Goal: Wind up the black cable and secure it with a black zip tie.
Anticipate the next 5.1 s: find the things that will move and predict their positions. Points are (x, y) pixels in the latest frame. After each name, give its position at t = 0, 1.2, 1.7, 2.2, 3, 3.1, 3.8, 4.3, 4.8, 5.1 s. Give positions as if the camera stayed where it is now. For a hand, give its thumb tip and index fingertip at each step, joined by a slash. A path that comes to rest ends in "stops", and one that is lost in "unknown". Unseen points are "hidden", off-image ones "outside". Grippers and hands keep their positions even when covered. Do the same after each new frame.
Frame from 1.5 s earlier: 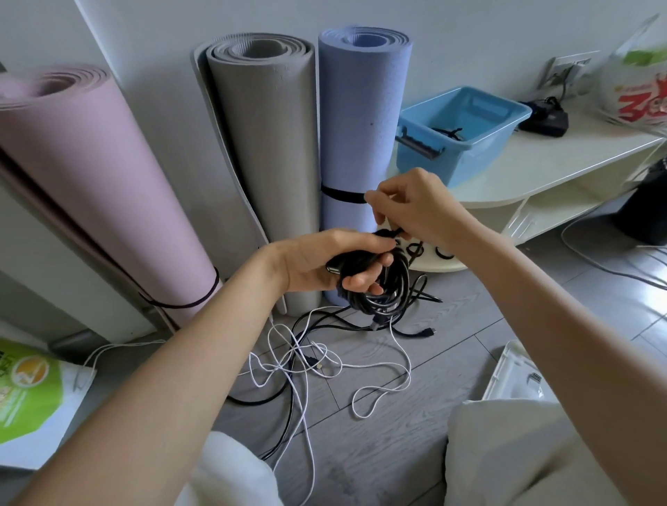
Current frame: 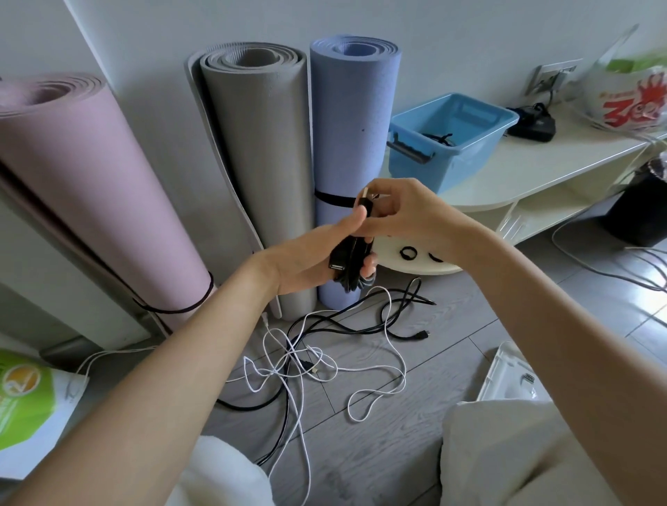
coiled black cable: (352, 250) (401, 287) (400, 292) (394, 294) (337, 268) (335, 264) (338, 288) (348, 298) (357, 310) (359, 295)
black cable tie strap: (409, 252) (409, 252) (409, 252) (408, 251) (382, 216) (384, 218) (372, 273) (359, 279) (367, 285) (366, 270)
left hand: (378, 216)/(389, 246) (409, 255)/(400, 264) (403, 267)/(398, 274) (396, 269)/(390, 276) (353, 223)/(340, 234) (342, 214)/(333, 228) (338, 239)/(332, 252) (354, 246)/(351, 266) (377, 257)/(366, 270) (370, 241)/(361, 256)
right hand: (349, 232)/(353, 219) (404, 260)/(397, 272) (428, 269)/(429, 261) (414, 269)/(407, 258) (360, 230)/(359, 219) (352, 233)/(360, 219) (361, 269)/(346, 272) (349, 274)/(352, 237) (361, 292)/(359, 276) (342, 277)/(371, 255)

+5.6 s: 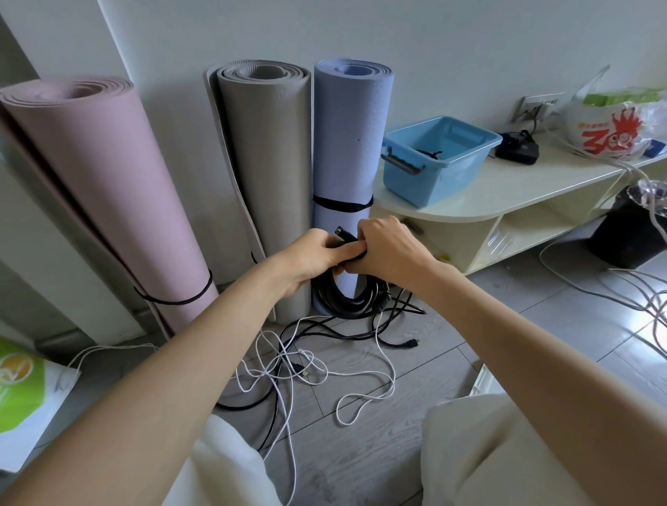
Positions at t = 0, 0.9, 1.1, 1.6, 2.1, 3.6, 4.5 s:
coiled black cable: (349, 284) (348, 291) (347, 285) (344, 280) (345, 273) (360, 278) (342, 266)
black cable tie strap: (356, 252) (389, 267) (394, 263) (388, 262) (385, 235) (395, 216) (378, 221)
left hand: (368, 244)/(353, 262) (364, 254)/(367, 264) (362, 252)/(366, 262) (357, 242)/(362, 250) (352, 236)/(353, 252) (365, 241)/(378, 236) (345, 232)/(346, 235)
right hand: (341, 264)/(363, 247) (372, 262)/(382, 258) (368, 255)/(382, 254) (361, 248)/(348, 260) (363, 240)/(380, 242) (365, 220)/(385, 227) (357, 238)/(354, 227)

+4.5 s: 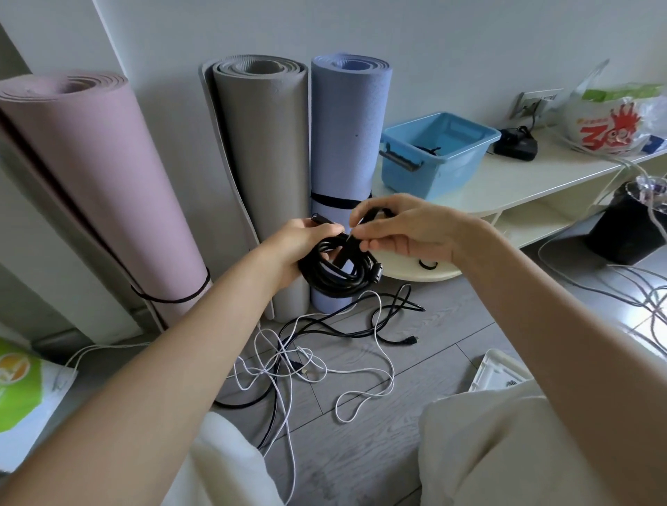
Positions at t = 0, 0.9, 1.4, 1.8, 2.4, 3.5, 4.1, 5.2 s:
coiled black cable: (340, 263) (343, 268) (354, 276) (358, 263) (353, 264) (366, 246) (340, 227) (344, 252)
black cable tie strap: (375, 216) (368, 215) (367, 226) (374, 204) (379, 206) (374, 211) (341, 206) (351, 224)
left hand: (343, 228)/(343, 231) (347, 232)/(351, 236) (352, 239)/(357, 247) (354, 225)/(362, 221) (360, 225)/(359, 219) (365, 210)/(365, 205) (331, 191)/(330, 187) (345, 217)/(344, 213)
right hand: (355, 234)/(352, 223) (348, 231)/(348, 227) (350, 238)/(350, 233) (354, 211)/(354, 207) (360, 217)/(362, 214) (368, 218)/(361, 221) (375, 168)/(366, 178) (351, 215)/(361, 215)

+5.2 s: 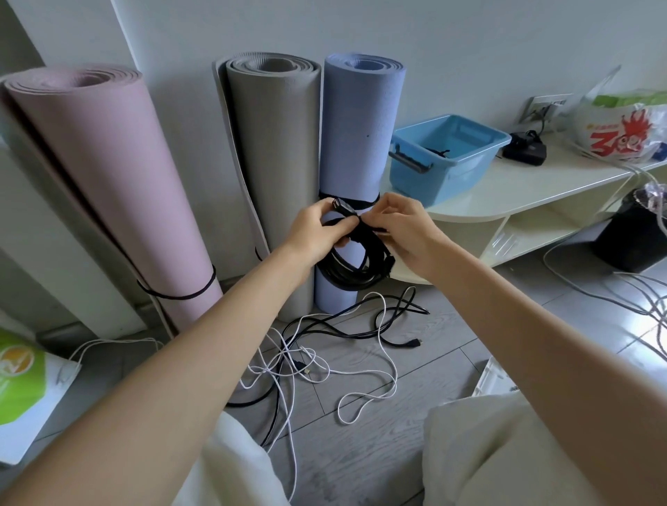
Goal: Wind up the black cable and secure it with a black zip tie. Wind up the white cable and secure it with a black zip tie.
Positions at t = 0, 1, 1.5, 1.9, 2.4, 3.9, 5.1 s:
coiled black cable: (354, 254) (438, 142) (446, 140) stops
black cable tie strap: (362, 225) (427, 129) hidden hidden hidden hidden hidden
white cable with plug: (307, 369) (307, 369) (307, 369) (307, 369) (295, 379) (332, 293) (362, 322)
left hand: (356, 218)/(355, 213) (422, 119)/(417, 125) (424, 156)/(434, 149) (395, 207)/(408, 213) (304, 336)/(316, 339) (303, 143)/(317, 173) (382, 190)/(362, 226)
right hand: (362, 216)/(372, 217) (440, 154)/(448, 143) (470, 134)/(469, 134) (449, 177)/(432, 172) (349, 352)/(348, 354) (401, 128)/(405, 113) (481, 109)/(479, 91)

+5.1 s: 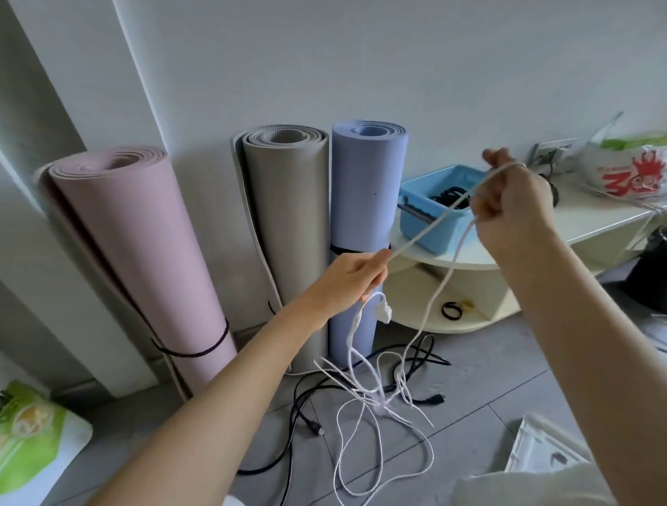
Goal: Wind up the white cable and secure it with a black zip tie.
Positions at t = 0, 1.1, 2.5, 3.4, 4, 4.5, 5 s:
white cable with plug: (377, 381) (366, 420) (364, 418) (362, 424) (362, 425) (364, 424) (373, 431)
left hand: (391, 250)/(372, 287) (336, 292)/(345, 307) (318, 303)/(343, 303) (369, 237)/(397, 242) (357, 242)/(375, 277) (347, 245)/(351, 234) (374, 282)/(401, 308)
right hand: (483, 171)/(480, 157) (452, 194)/(443, 207) (431, 205)/(415, 204) (357, 269)/(356, 256) (424, 230)/(411, 249) (342, 315)/(370, 321) (398, 216)/(416, 244)

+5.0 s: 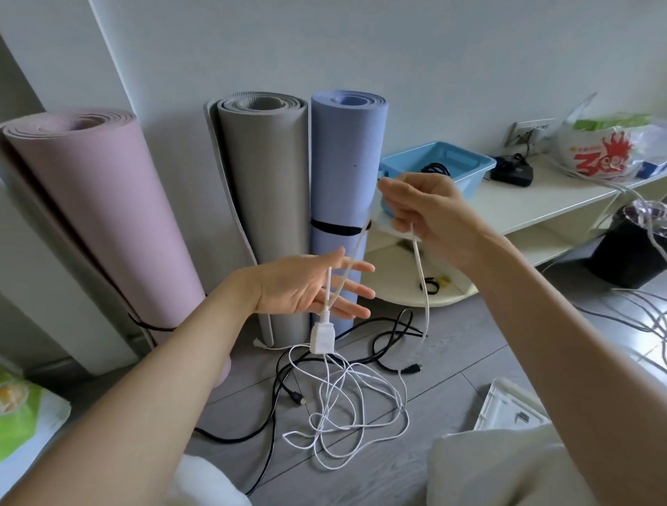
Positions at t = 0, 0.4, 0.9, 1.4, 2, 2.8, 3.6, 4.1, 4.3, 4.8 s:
white cable with plug: (346, 383) (345, 379) (340, 380) (344, 369) (342, 374) (343, 348) (341, 353) (370, 317) (352, 308) (346, 318)
left hand: (351, 249)/(377, 275) (367, 207)/(419, 223) (285, 207)/(295, 204) (370, 233)/(418, 259) (292, 180)/(325, 176) (367, 209)/(417, 232) (332, 259)/(352, 301) (403, 245)/(428, 204) (355, 228)/(350, 187) (318, 245)/(322, 215)
right hand: (374, 182)/(390, 208) (381, 201)/(385, 217) (341, 264)/(358, 282) (370, 195)/(396, 219) (330, 264)/(364, 293) (368, 211)/(371, 234) (398, 179)/(423, 204) (364, 269)/(366, 268) (353, 285)/(366, 297) (349, 277)/(375, 287)

